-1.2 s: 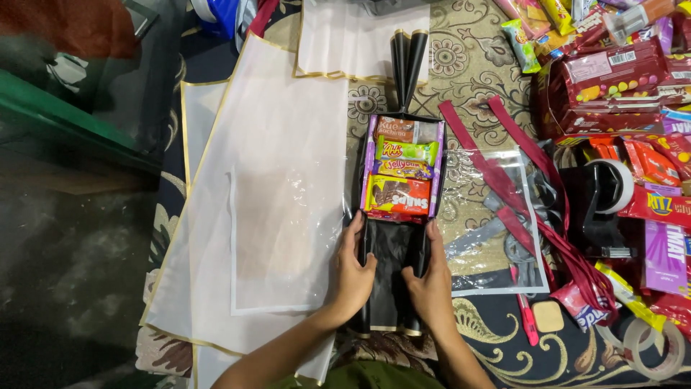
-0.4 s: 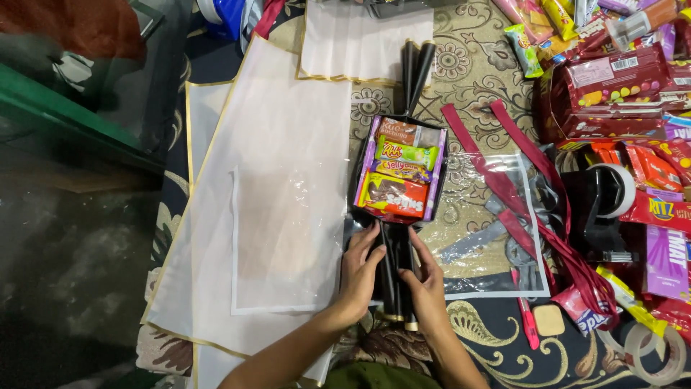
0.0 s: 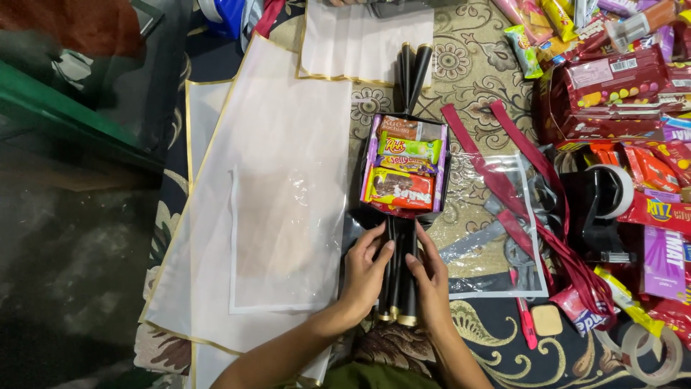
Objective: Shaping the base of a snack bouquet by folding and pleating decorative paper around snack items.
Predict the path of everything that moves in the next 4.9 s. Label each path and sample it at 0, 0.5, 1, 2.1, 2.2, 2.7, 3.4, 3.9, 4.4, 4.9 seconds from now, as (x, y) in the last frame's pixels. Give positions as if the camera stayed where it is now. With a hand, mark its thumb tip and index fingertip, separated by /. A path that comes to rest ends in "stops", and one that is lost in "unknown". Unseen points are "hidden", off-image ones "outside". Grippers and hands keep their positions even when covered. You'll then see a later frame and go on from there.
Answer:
snack bouquet wrapped in black paper: (403, 184) (403, 188) (396, 197) (393, 193) (394, 192) (395, 191) (394, 190) (396, 190) (397, 186) (399, 183)
left hand: (392, 244)/(389, 223) (400, 242)/(389, 230) (388, 253)/(390, 249) (372, 233)/(379, 234) (374, 233)/(369, 231) (368, 273)/(349, 233) (367, 270)/(369, 241) (385, 267)/(379, 234) (370, 246)/(386, 231) (364, 233)/(379, 232)
right hand: (409, 257)/(417, 224) (419, 236)/(420, 231) (415, 252)/(423, 244) (397, 248)/(398, 232) (400, 251)/(401, 237) (425, 270)/(439, 237) (414, 276)/(427, 248) (398, 263)/(408, 238) (376, 256)/(398, 227) (406, 259)/(402, 215)

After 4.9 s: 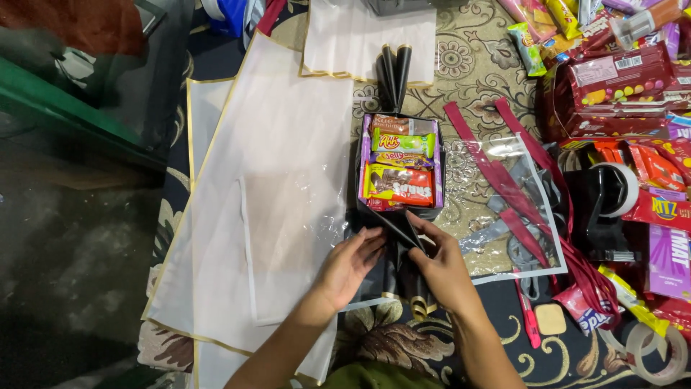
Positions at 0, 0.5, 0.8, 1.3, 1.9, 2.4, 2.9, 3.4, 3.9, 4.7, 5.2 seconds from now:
left hand: (365, 231)/(379, 229) (387, 236)/(397, 237) (380, 235)/(391, 236) (388, 235)/(389, 232) (385, 225)/(398, 233) (376, 214)/(414, 226) (392, 224)/(392, 233) (391, 221)/(389, 234) (387, 233)/(389, 236) (394, 218)/(405, 222) (392, 216)/(409, 222)
right hand: (407, 256)/(403, 212) (397, 267)/(404, 220) (411, 267)/(401, 240) (405, 217)/(373, 219) (395, 210)/(396, 209) (398, 206)/(405, 209) (402, 222)/(404, 222) (390, 222)/(398, 219) (394, 220)/(400, 222) (401, 244)/(391, 247) (398, 302)/(412, 270)

